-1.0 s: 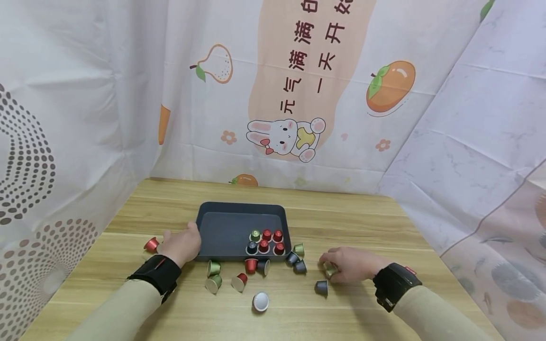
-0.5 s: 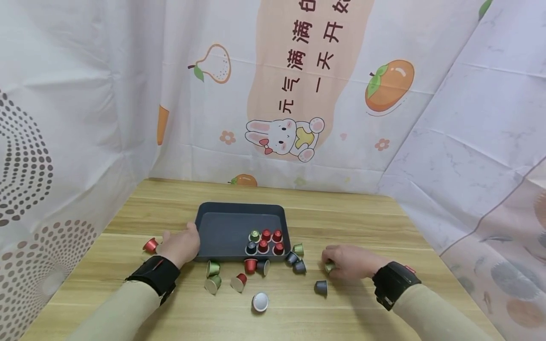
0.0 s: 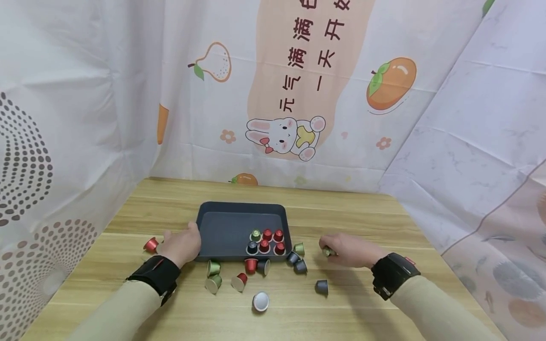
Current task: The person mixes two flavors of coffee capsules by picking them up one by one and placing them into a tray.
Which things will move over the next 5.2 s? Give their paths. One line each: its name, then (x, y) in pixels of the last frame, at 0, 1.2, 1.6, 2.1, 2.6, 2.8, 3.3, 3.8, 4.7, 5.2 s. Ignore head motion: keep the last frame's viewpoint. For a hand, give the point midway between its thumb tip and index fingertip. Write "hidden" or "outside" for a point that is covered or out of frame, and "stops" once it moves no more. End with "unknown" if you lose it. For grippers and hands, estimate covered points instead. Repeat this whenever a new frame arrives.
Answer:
dark gray rectangular tray: (242, 230) (253, 234) stops
green coffee capsule: (328, 251) (310, 223) (300, 220) (290, 218) (284, 220) (284, 222) (286, 224) (287, 227) stops
left hand: (194, 235) (204, 235) stops
right hand: (332, 257) (312, 229) (303, 225) (292, 224) (287, 226) (286, 226) stops

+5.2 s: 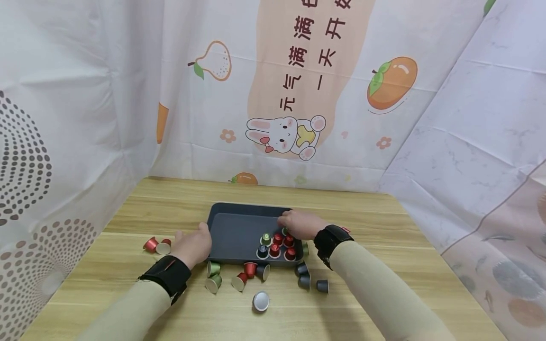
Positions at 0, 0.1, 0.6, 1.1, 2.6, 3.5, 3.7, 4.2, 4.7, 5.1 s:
right hand: (288, 230) (289, 229) (295, 230) (302, 234) (310, 247) (309, 251) (308, 249) (311, 245) stops

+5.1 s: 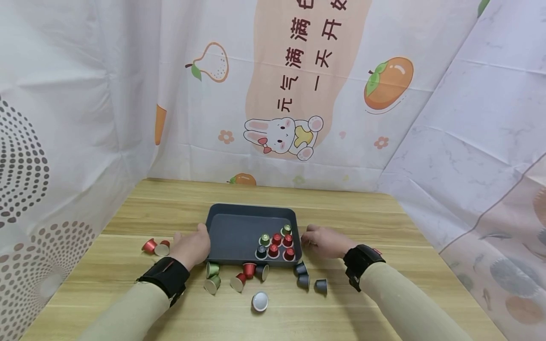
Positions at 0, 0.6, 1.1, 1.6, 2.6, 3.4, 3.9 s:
green coffee capsule: (305, 243) (310, 235) (307, 229) (304, 225) (288, 225) (278, 227) (275, 229)
right hand: (311, 248) (315, 238) (312, 233) (307, 230) (289, 229) (281, 229) (278, 229)

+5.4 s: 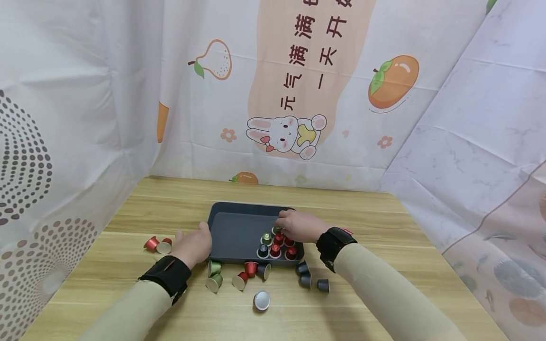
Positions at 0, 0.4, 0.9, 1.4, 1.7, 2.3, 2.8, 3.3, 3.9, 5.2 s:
black coffee capsule: (323, 285) (323, 285) (323, 285) (323, 285) (323, 285) (323, 285) (325, 288) (326, 273) (324, 260) (313, 233)
right hand: (284, 232) (291, 235) (301, 240) (310, 245) (316, 252) (321, 270) (325, 282) (328, 282) (326, 269) (314, 240)

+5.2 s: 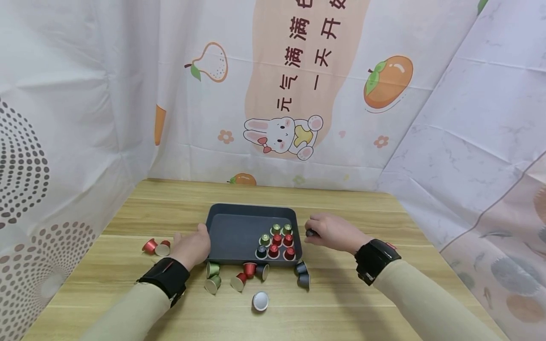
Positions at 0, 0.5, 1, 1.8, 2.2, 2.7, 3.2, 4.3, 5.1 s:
black coffee capsule: (311, 233) (305, 229) (291, 227) (275, 224) (271, 225) (267, 224) (263, 227) stops
right hand: (312, 240) (308, 234) (293, 232) (276, 228) (273, 226) (269, 226) (266, 226) (274, 228) (284, 238)

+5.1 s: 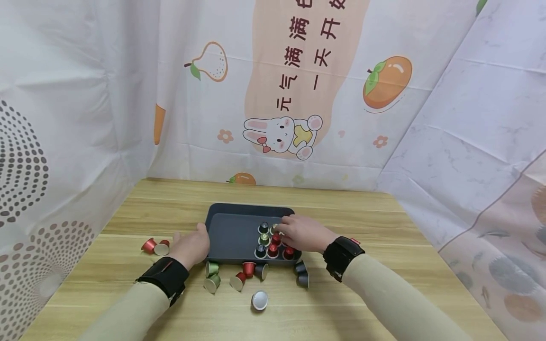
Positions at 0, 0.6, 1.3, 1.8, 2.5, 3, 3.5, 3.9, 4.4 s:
right hand: (284, 238) (292, 243) (301, 251) (303, 260) (306, 267) (306, 273) (309, 273) stops

